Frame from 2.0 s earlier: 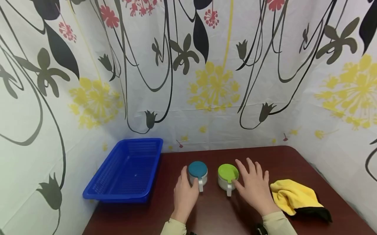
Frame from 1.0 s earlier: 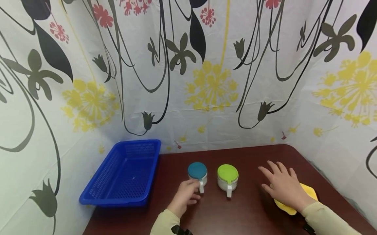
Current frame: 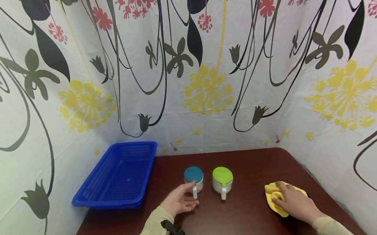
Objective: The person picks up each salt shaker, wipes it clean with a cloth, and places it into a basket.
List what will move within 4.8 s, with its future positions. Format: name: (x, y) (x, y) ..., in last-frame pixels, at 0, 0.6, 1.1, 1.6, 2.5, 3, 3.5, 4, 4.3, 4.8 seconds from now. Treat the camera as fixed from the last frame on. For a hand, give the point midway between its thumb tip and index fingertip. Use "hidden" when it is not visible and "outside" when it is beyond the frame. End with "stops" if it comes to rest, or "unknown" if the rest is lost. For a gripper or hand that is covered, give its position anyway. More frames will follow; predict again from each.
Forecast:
salt shaker with teal lid: (194, 179) (193, 183) (193, 184) (191, 185) (184, 183) stops
yellow cleaning cloth: (279, 197) (282, 200) (282, 200) (278, 197) (251, 183) (227, 181) (203, 189) (200, 188) (200, 191) (204, 197)
left hand: (199, 187) (197, 189) (196, 189) (193, 189) (186, 189) (185, 189) (187, 190) stops
right hand: (276, 191) (282, 198) (283, 201) (281, 200) (256, 181) (232, 180) (207, 190) (203, 190) (204, 192) (207, 198)

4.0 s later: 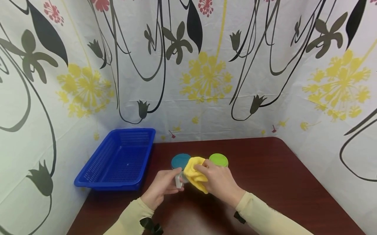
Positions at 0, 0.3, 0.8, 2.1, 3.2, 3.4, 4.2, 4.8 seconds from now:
salt shaker with teal lid: (180, 166) (181, 166) (181, 166) (184, 172) stops
yellow cleaning cloth: (196, 173) (197, 176) (199, 181) (203, 170) (205, 172) (204, 171) (202, 165) (202, 172)
left hand: (186, 174) (185, 173) (184, 172) (181, 179) (180, 181) (182, 180) (179, 180) (178, 180)
right hand: (200, 176) (200, 178) (203, 183) (206, 171) (208, 168) (207, 167) (206, 162) (206, 167)

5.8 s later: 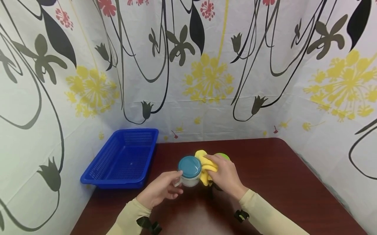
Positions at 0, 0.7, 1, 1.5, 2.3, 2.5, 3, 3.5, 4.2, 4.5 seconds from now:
salt shaker with teal lid: (190, 171) (190, 172) (190, 173) (188, 171) (187, 174) (187, 175) (189, 177) (189, 178) (189, 181) (189, 183)
yellow cleaning cloth: (206, 166) (205, 160) (205, 162) (205, 168) (201, 161) (201, 161) (202, 163) (206, 174) (200, 162) (199, 162)
right hand: (208, 164) (209, 160) (209, 161) (206, 166) (206, 160) (206, 160) (205, 163) (204, 172) (204, 162) (202, 163)

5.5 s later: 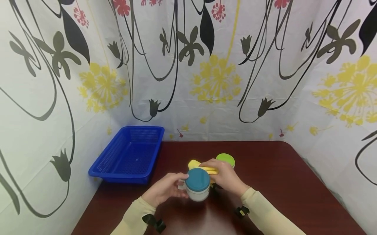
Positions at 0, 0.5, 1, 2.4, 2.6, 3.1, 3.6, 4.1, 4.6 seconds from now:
salt shaker with teal lid: (198, 184) (199, 186) (202, 188) (203, 189) (204, 190) (204, 191) (198, 180) (190, 166) (192, 169)
yellow cleaning cloth: (204, 168) (203, 166) (204, 166) (200, 167) (200, 168) (195, 173) (211, 170) (210, 163) (205, 157)
left hand: (193, 178) (195, 181) (198, 184) (199, 184) (199, 185) (196, 185) (193, 176) (187, 168) (189, 175)
right hand: (205, 171) (207, 168) (209, 166) (207, 166) (207, 168) (204, 175) (211, 169) (214, 160) (208, 159)

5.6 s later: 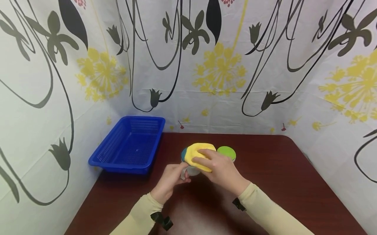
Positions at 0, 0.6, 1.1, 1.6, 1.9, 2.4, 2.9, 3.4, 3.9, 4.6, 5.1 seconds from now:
salt shaker with teal lid: (190, 164) (193, 162) (193, 164) (193, 167) (196, 166) (195, 165) (194, 167) (196, 169) (198, 168) (196, 167) (196, 172)
yellow cleaning cloth: (199, 155) (205, 148) (204, 149) (203, 150) (206, 148) (204, 148) (202, 149) (202, 148) (203, 148) (201, 149) (195, 153)
right hand: (199, 166) (207, 157) (206, 161) (204, 164) (208, 159) (207, 158) (203, 164) (203, 164) (206, 160) (203, 159) (196, 163)

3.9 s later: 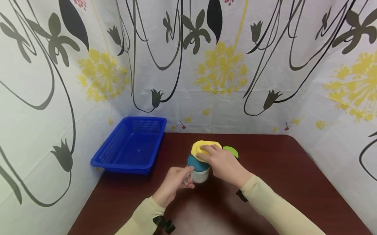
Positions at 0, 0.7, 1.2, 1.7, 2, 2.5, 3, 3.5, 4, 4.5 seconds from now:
salt shaker with teal lid: (199, 168) (198, 168) (197, 173) (198, 173) (198, 168) (193, 161) (187, 147) (177, 134) (154, 123) (141, 121)
yellow cleaning cloth: (204, 149) (203, 150) (197, 153) (199, 149) (199, 149) (201, 147) (201, 144) (208, 145) (225, 144) (239, 142)
left hand: (194, 174) (194, 174) (196, 176) (197, 176) (195, 174) (190, 166) (187, 154) (175, 141) (153, 126) (141, 121)
right hand: (207, 160) (204, 159) (198, 164) (199, 163) (203, 158) (205, 157) (203, 154) (213, 153) (230, 150) (247, 148)

